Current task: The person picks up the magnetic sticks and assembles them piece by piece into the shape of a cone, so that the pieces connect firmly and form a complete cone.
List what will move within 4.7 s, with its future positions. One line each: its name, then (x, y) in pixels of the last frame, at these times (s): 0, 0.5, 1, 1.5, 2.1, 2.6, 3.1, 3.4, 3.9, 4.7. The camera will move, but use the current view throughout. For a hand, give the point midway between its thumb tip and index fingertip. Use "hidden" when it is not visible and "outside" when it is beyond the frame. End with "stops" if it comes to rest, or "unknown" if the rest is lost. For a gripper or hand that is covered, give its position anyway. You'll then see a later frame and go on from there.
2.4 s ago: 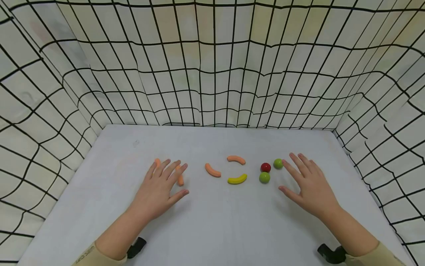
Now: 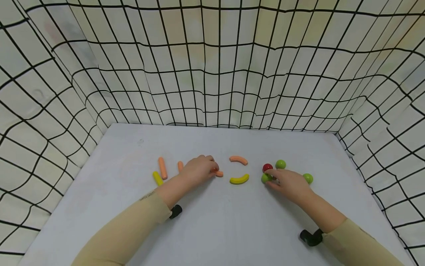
peach curved magnetic stick: (217, 173) (218, 173) (216, 179) (214, 183) (213, 180) (214, 177) (216, 177) (216, 177) (216, 180) (220, 188)
green magnetic ball: (266, 178) (266, 178) (266, 178) (266, 178) (266, 178) (266, 178) (266, 178) (266, 179) (266, 182) (246, 189)
left hand: (209, 172) (211, 173) (210, 180) (209, 182) (204, 173) (205, 179) (208, 177) (209, 178) (208, 180) (213, 187)
right hand: (258, 180) (257, 181) (258, 181) (258, 181) (258, 180) (258, 180) (257, 180) (259, 181) (257, 184) (238, 190)

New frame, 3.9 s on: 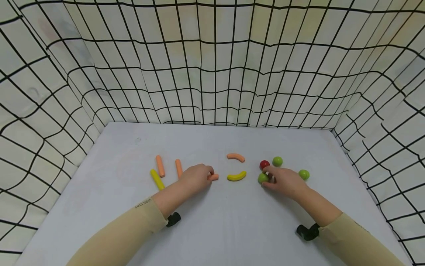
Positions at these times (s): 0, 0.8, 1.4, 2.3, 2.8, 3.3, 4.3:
peach curved magnetic stick: (213, 177) (217, 185) stops
green magnetic ball: (262, 179) (243, 186) (232, 188) (230, 187) (228, 186) stops
left hand: (205, 177) (211, 184) (211, 185) (215, 186) (213, 186) stops
right hand: (254, 180) (235, 187) (224, 188) (222, 187) (225, 185) (234, 181) (228, 178)

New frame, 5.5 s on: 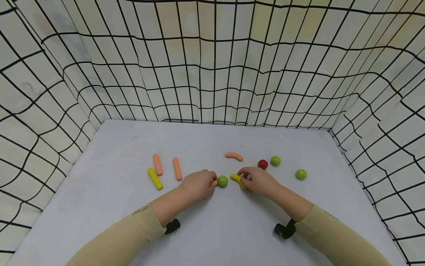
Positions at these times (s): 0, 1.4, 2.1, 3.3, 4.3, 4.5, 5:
peach curved magnetic stick: (213, 184) (213, 184) (212, 185) (211, 200) (218, 204) (218, 204) (226, 208)
green magnetic ball: (222, 181) (223, 181) (223, 181) (222, 182) (224, 187) (224, 187) (224, 191)
yellow curved magnetic stick: (238, 180) (237, 179) (236, 178) (234, 177) (234, 176) (234, 176) (229, 176)
left hand: (208, 183) (208, 184) (208, 183) (214, 181) (216, 185) (216, 186) (216, 189)

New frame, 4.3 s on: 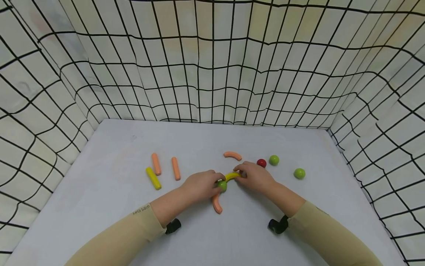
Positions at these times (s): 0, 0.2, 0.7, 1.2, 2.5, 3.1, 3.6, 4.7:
peach curved magnetic stick: (216, 203) (216, 203) (224, 208) stops
left hand: (214, 185) (215, 185) (215, 188) (216, 189) (216, 188) (215, 177) (218, 176) (219, 175)
right hand: (226, 176) (227, 176) (222, 174) (223, 173) (256, 164) (254, 164) (252, 163) (246, 169)

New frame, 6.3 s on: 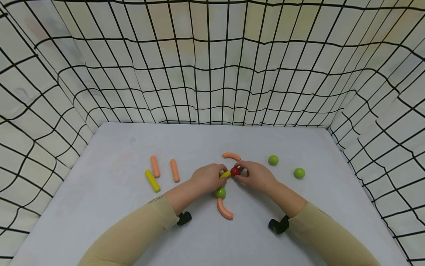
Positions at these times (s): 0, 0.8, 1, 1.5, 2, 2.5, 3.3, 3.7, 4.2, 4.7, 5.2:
yellow curved magnetic stick: (224, 177) (217, 184) (216, 185) (215, 190) stops
red magnetic ball: (235, 172) (226, 174) stops
peach curved magnetic stick: (232, 155) (232, 155) (232, 155) (232, 155) (232, 155) (231, 155) (234, 158) (236, 159) (239, 162) (242, 168) (240, 171)
left hand: (218, 175) (210, 180) (210, 181) (213, 175) (216, 174) stops
right hand: (227, 173) (218, 174) (217, 175) (223, 169) (228, 161) (225, 157) (226, 158) (229, 161) (232, 165) (236, 170) (234, 173)

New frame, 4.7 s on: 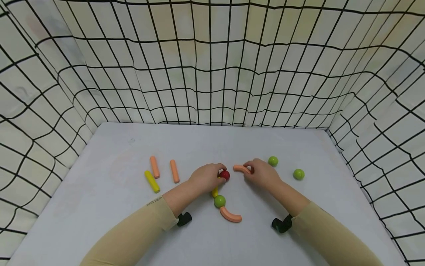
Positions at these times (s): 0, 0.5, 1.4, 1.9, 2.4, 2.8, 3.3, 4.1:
peach curved magnetic stick: (230, 216) (230, 216) (234, 216) (240, 214) stops
green magnetic ball: (220, 201) (220, 201) (222, 203) (225, 204) stops
peach curved magnetic stick: (242, 169) (240, 172) (237, 172) (231, 170) stops
right hand: (236, 171) (234, 174) (231, 173) (224, 170) (220, 171) (226, 170) (239, 165) (263, 159)

